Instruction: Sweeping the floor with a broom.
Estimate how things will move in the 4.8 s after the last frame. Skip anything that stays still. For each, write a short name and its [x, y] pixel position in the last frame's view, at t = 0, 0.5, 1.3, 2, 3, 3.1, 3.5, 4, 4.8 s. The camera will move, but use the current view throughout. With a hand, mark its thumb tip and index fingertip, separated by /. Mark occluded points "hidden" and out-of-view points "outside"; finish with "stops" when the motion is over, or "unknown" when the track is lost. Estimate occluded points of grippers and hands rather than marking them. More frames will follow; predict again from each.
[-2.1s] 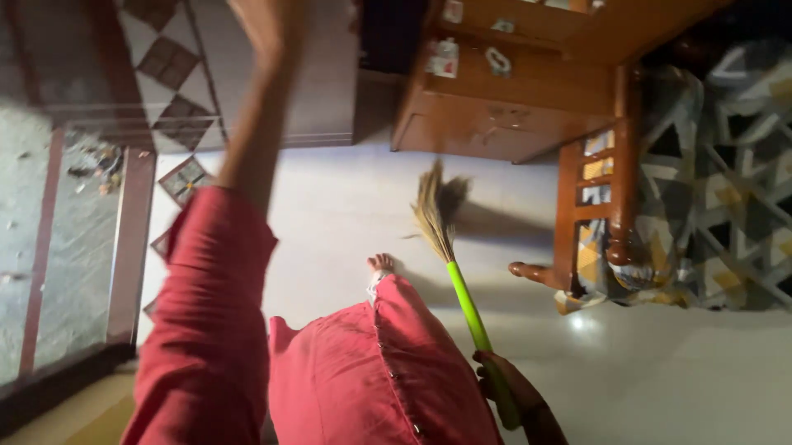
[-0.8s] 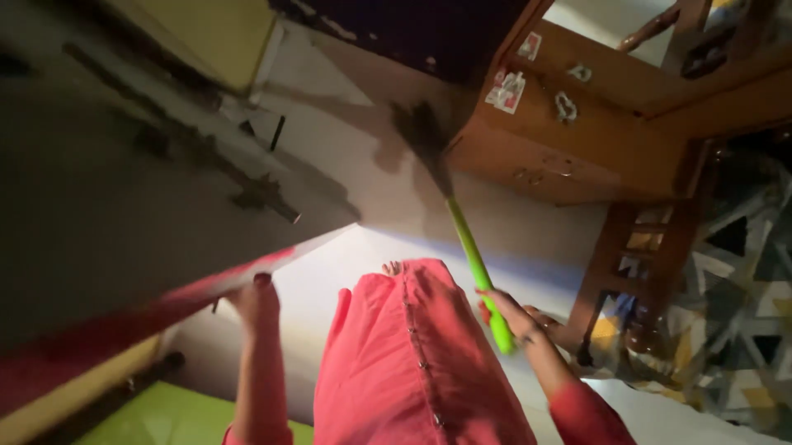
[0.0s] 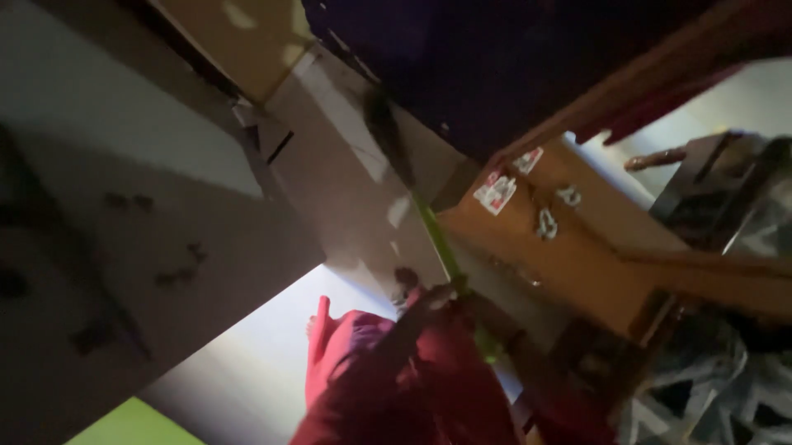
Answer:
grass broom with green handle: [424, 214] [405, 189] [413, 243] hidden [475, 315] [473, 311] [352, 285] [283, 269] [203, 299]
glossy dark brown door with metal latch: [130, 235] [130, 235] [67, 255] [204, 116] [387, 87] [401, 85] [368, 5] stops
left hand: [443, 264]/[434, 250] [431, 234]/[430, 229] [128, 375]/[119, 364] [171, 204]/[186, 182] unknown
right hand: [449, 310]/[451, 311] [531, 323]/[530, 325] [520, 385]/[515, 383] unknown

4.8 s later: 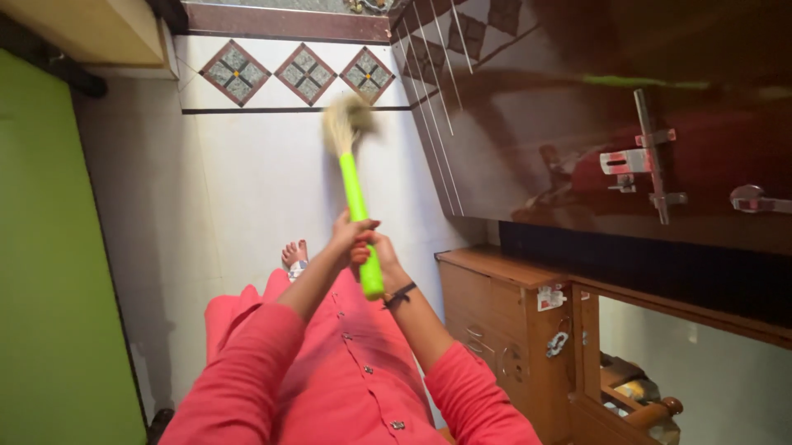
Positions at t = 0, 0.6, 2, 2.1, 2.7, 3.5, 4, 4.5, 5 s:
grass broom with green handle: [353, 185] [349, 247] [398, 118] [408, 72] [309, 194] [307, 164] [347, 208] [356, 367] [381, 348]
left hand: [372, 224]/[369, 219] [337, 264]/[327, 264] [410, 152]/[398, 158] [427, 120]/[414, 118] [425, 194]/[433, 197] [376, 186]/[332, 187] [401, 245]/[380, 240] [410, 340]/[417, 338] [411, 325]/[420, 324]
right hand: [359, 234]/[365, 240] [324, 268]/[324, 275] [397, 152]/[402, 156] [418, 130]/[425, 136] [456, 208]/[450, 211] [376, 213]/[378, 219] [393, 284]/[397, 287] [433, 368]/[443, 367] [428, 332]/[432, 337]

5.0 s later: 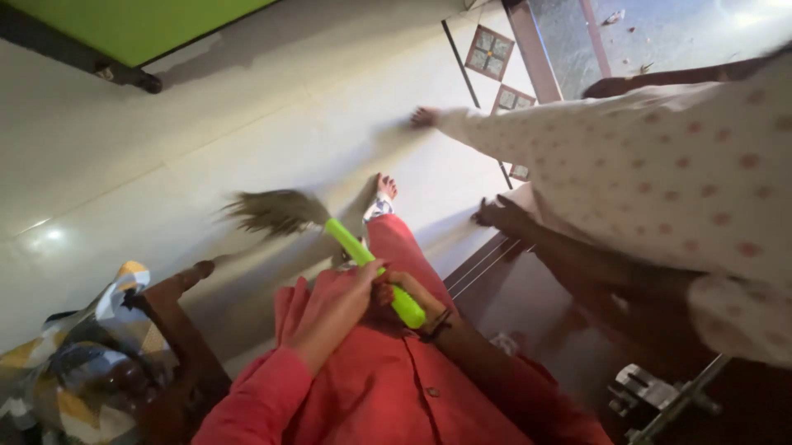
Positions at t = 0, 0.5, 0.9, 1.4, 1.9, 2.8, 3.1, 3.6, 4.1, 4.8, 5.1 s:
grass broom with green handle: [344, 237] [321, 229] [338, 246] [479, 226] [350, 211] [542, 186] [458, 112] [411, 96] [487, 38] outside [545, 9]
left hand: [372, 264]/[376, 274] [348, 261]/[354, 269] [388, 271]/[382, 275] [497, 277]/[487, 280] [402, 259]/[387, 254] [517, 244]/[504, 220] [466, 196]/[451, 179] [443, 169]/[414, 160] [487, 119]/[450, 107] [455, 69]/[442, 82] [531, 73]/[513, 85]
right hand: [385, 275]/[383, 281] [345, 280]/[341, 293] [392, 292]/[389, 305] [497, 287]/[493, 310] [405, 274]/[407, 288] [511, 246]/[502, 253] [463, 209]/[457, 224] [448, 154]/[445, 165] [472, 99]/[467, 110] [469, 23]/[469, 26] [532, 38]/[528, 40]

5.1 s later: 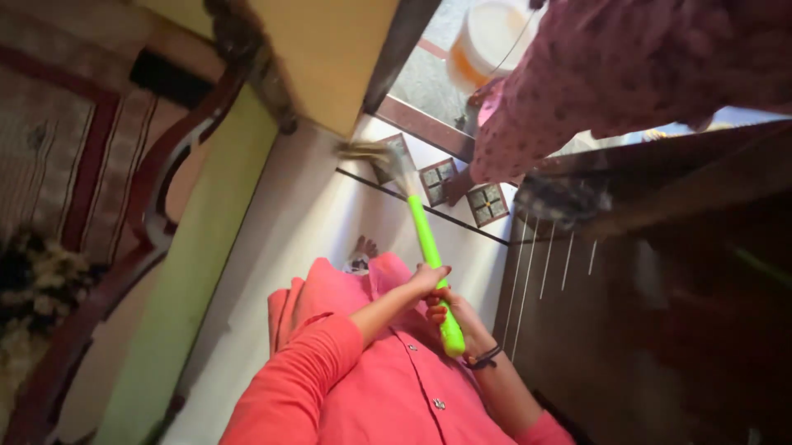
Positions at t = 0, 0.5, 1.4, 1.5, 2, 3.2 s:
grass broom with green handle: [421, 225] [384, 187] [422, 192] [413, 191] [445, 227] [462, 290]
left hand: [447, 267]/[440, 275] [401, 247]/[385, 249] [391, 220]/[371, 226] [387, 211]/[364, 209] [390, 262]/[389, 259] [385, 355]/[382, 329]
right hand: [434, 290]/[434, 298] [392, 257]/[393, 268] [365, 205]/[359, 211] [366, 193]/[361, 198] [364, 256]/[358, 255] [391, 358]/[387, 357]

